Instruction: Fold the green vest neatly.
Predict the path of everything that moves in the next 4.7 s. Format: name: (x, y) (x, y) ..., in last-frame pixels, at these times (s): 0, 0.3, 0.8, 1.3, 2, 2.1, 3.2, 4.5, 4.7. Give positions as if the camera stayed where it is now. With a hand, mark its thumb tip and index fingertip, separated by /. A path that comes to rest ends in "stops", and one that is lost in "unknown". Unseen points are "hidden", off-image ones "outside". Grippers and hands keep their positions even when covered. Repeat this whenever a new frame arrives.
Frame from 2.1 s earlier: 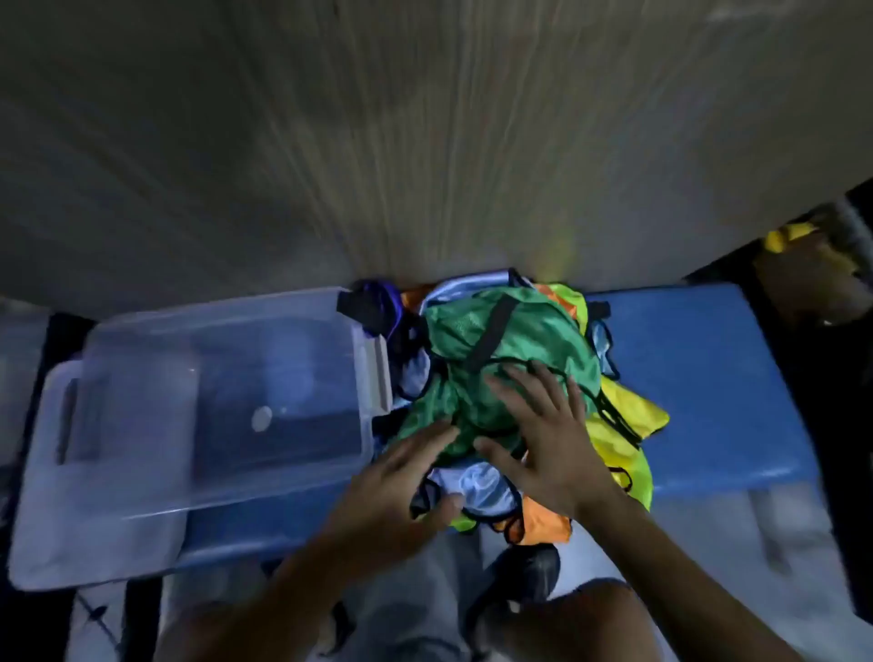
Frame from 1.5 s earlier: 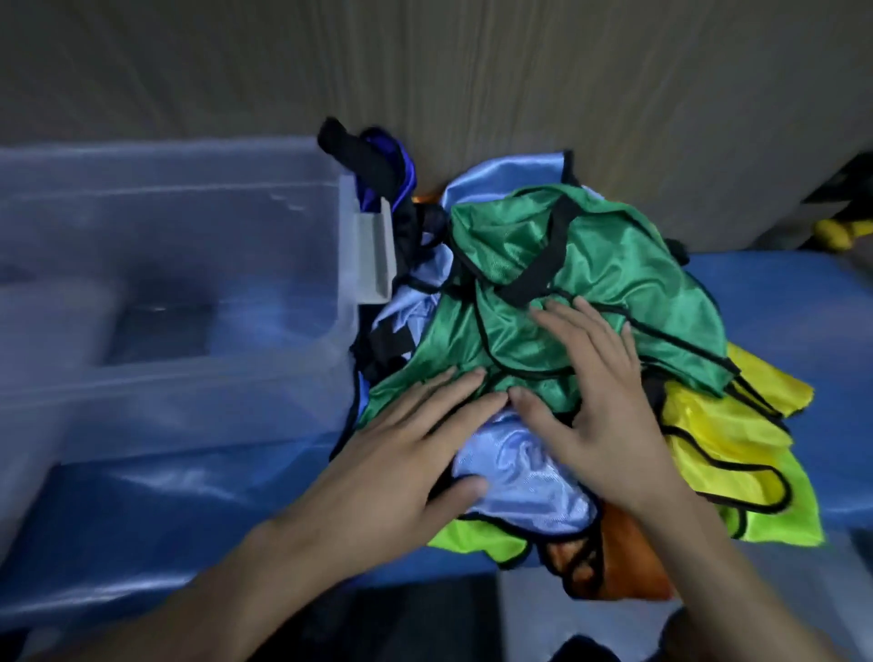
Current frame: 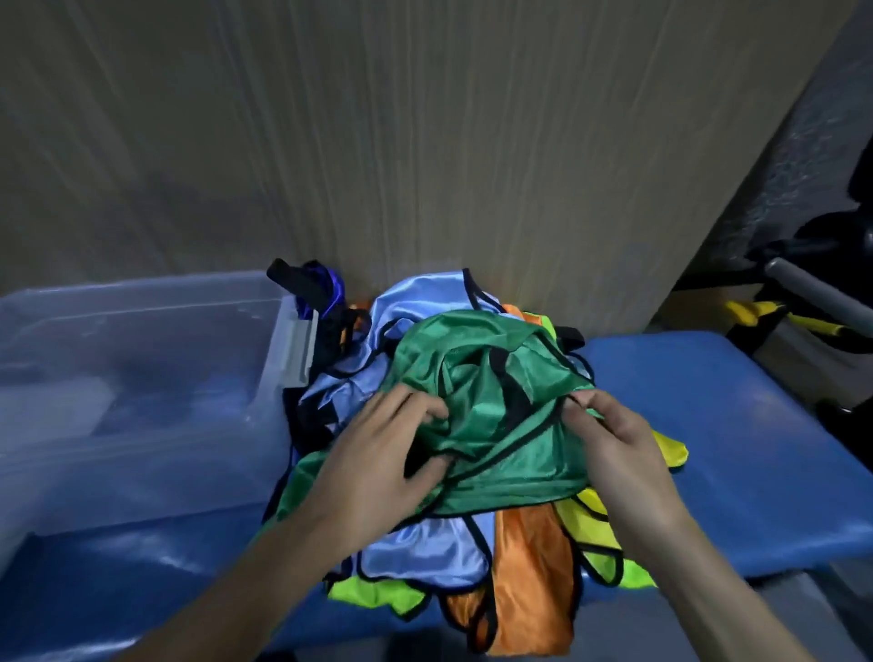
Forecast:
green satin vest with black trim: (477, 407) (480, 425) (506, 422) (494, 514) (428, 521) (419, 521) (443, 350) (480, 396) (495, 412)
left hand: (449, 457)/(448, 421) (387, 472)/(377, 472) (389, 518)/(393, 512) (383, 303)/(420, 356) (406, 401)/(403, 447) (402, 427)/(374, 462) unknown
right hand: (560, 401)/(558, 424) (627, 392)/(625, 400) (788, 462)/(747, 450) (716, 413)/(667, 434) (514, 507)/(483, 473) (486, 501)/(469, 496) unknown

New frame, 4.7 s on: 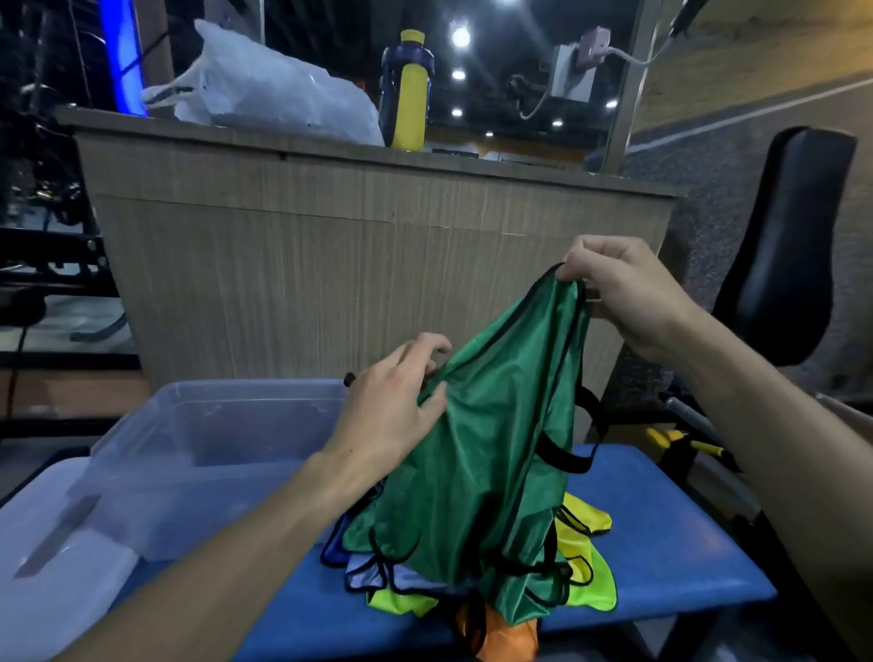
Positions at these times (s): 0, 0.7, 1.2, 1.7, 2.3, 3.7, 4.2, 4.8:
green satin vest with black trim: (488, 450) (535, 457) (533, 487) (556, 562) (517, 468) (528, 414) (501, 424) (498, 447)
left hand: (444, 386)/(448, 350) (515, 420)/(506, 393) (527, 420)/(517, 435) (612, 439)/(615, 464) (538, 325)/(530, 341) (439, 419)/(411, 437) (369, 348)/(371, 341) (394, 386)/(378, 376)
right hand: (555, 272)/(580, 278) (570, 295)/(576, 301) (576, 307)/(590, 324) (602, 376)/(628, 390) (566, 299)/(571, 302) (635, 226)/(631, 228) (639, 257)/(638, 257) (629, 291)/(624, 285)

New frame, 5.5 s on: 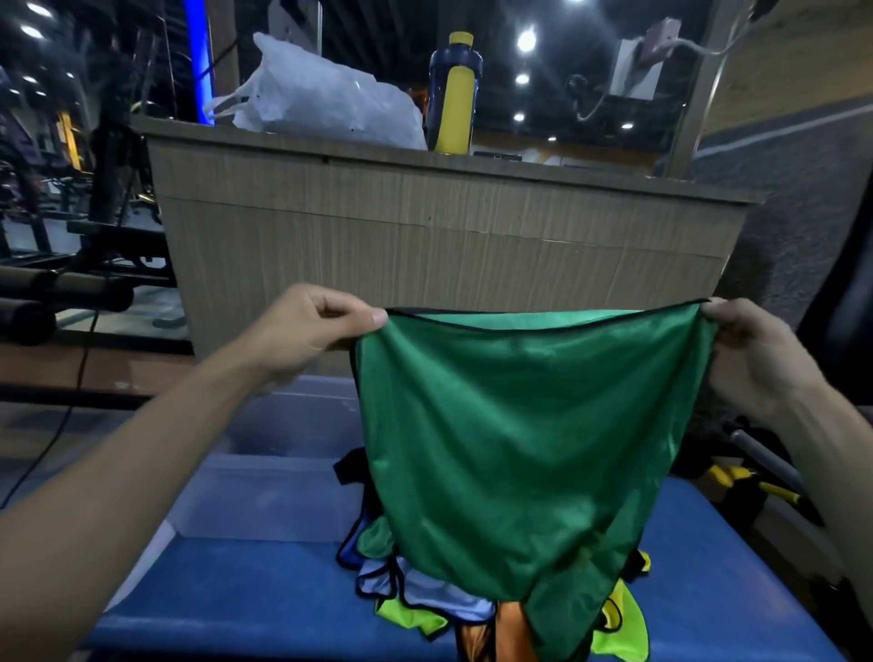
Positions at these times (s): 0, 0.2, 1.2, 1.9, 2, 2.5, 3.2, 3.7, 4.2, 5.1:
green satin vest with black trim: (525, 457) (520, 360) (490, 466) (482, 488) (469, 487) (524, 492) (495, 513) (486, 514) (484, 539) (539, 497)
left hand: (383, 322)/(391, 331) (353, 143)/(405, 168) (371, 266)/(364, 265) (382, 292)/(376, 274) (370, 297)/(381, 277) (381, 350)/(381, 347) (372, 341)/(381, 345) (393, 335)/(403, 330) (500, 358)/(494, 351) (477, 343)/(486, 328)
right hand: (702, 309)/(685, 304) (816, 239)/(807, 258) (720, 345)/(686, 334) (642, 367)/(626, 352) (643, 375)/(628, 359) (665, 313)/(649, 293) (667, 371)/(641, 376) (611, 367)/(597, 367) (499, 364)/(505, 361) (590, 289)/(577, 283)

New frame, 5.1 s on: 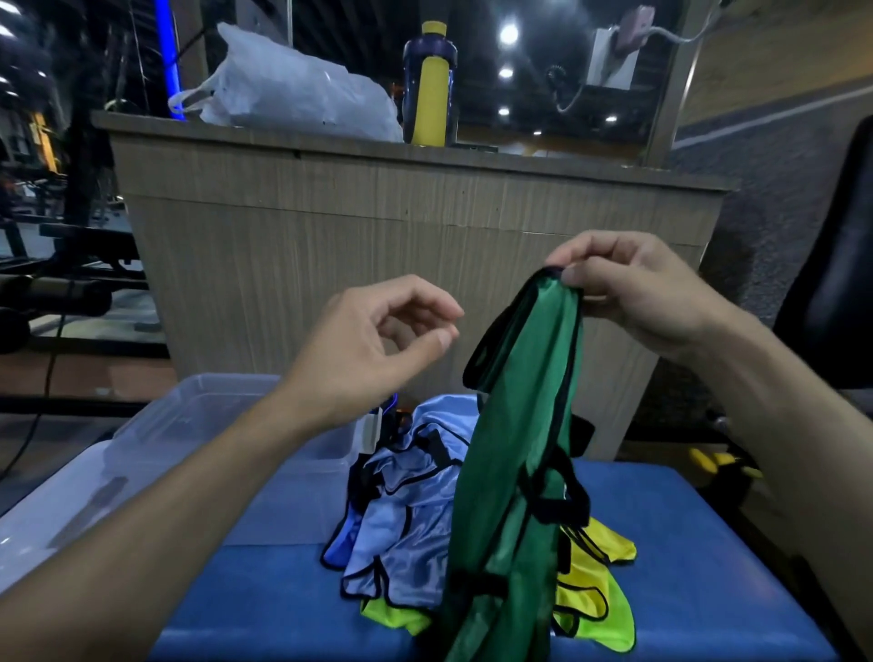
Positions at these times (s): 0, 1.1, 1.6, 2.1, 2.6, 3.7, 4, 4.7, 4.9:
green satin vest with black trim: (516, 491) (465, 475) (398, 487) (423, 493) (521, 493) (695, 544) (715, 424) (555, 518) (550, 517)
left hand: (448, 337)/(457, 321) (490, 210)/(494, 206) (437, 218)/(444, 215) (417, 254)/(424, 246) (460, 248)/(455, 235) (707, 308)/(666, 348) (555, 310)/(553, 334) (421, 488)/(411, 489) (521, 508)/(518, 496)
right hand: (563, 279)/(549, 273) (574, 315)/(554, 300) (524, 350)/(527, 301) (537, 345)/(537, 325) (582, 271)/(565, 262) (808, 357)/(803, 362) (621, 257)/(632, 255) (451, 442)/(448, 409) (576, 445)/(575, 430)

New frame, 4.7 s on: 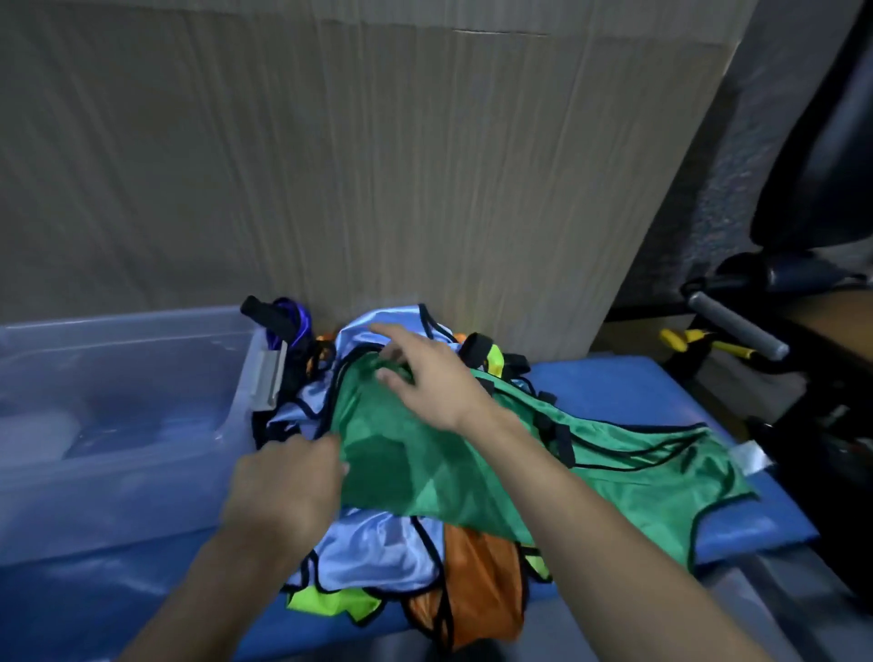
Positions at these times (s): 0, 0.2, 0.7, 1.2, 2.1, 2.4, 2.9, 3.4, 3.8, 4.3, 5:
green satin vest with black trim: (525, 457) (518, 456) (500, 462) (490, 457) (475, 460) (482, 458) (496, 462) (516, 461) (526, 458) stops
left hand: (346, 446)/(334, 447) (480, 452)/(476, 433) (486, 407)/(481, 373) (660, 445)/(674, 435) (669, 433)/(667, 411) (636, 454)/(616, 412) (560, 378)/(547, 372) (496, 361)/(451, 360) (476, 342)/(456, 343) (422, 399)/(400, 378) (633, 496)/(628, 439)
right hand: (383, 375)/(375, 332) (549, 359)/(547, 340) (709, 450)/(734, 476) (733, 460)/(742, 464) (732, 439)/(737, 447) (698, 432)/(723, 446) (717, 425)/(729, 446) (710, 427)/(727, 445) (710, 426)/(725, 442) (715, 425)/(732, 441) (752, 433)/(760, 446)

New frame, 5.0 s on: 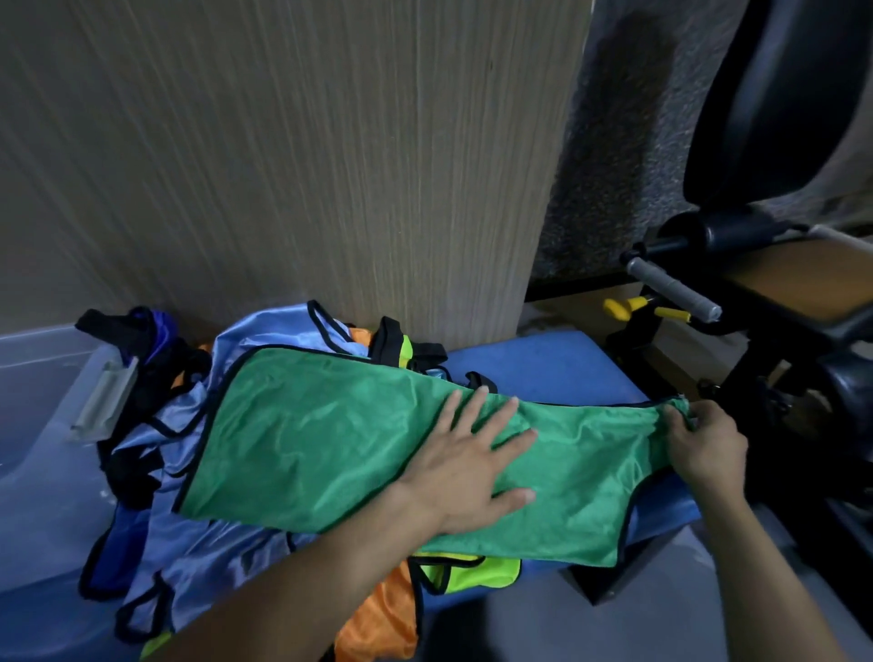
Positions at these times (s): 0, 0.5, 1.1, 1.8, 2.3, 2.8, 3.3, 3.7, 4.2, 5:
green satin vest with black trim: (436, 457) (458, 455) (361, 452) (362, 452) (359, 454) (366, 451) (366, 454) (361, 452) (356, 453) (385, 452)
left hand: (534, 491)/(535, 427) (562, 494)/(559, 424) (310, 359)/(323, 353) (314, 377)/(329, 354) (322, 376)/(318, 361) (301, 389)/(309, 375) (337, 388)/(326, 386) (319, 379)/(307, 408) (336, 405)/(322, 407) (335, 406)/(309, 405)
right hand: (670, 406)/(681, 418) (696, 392)/(699, 411) (340, 339)/(357, 345) (320, 364)/(344, 361) (336, 369)/(343, 354) (336, 433)/(325, 381) (345, 370)/(344, 385) (335, 418)/(330, 366) (329, 376)/(338, 388) (333, 365)/(346, 370)

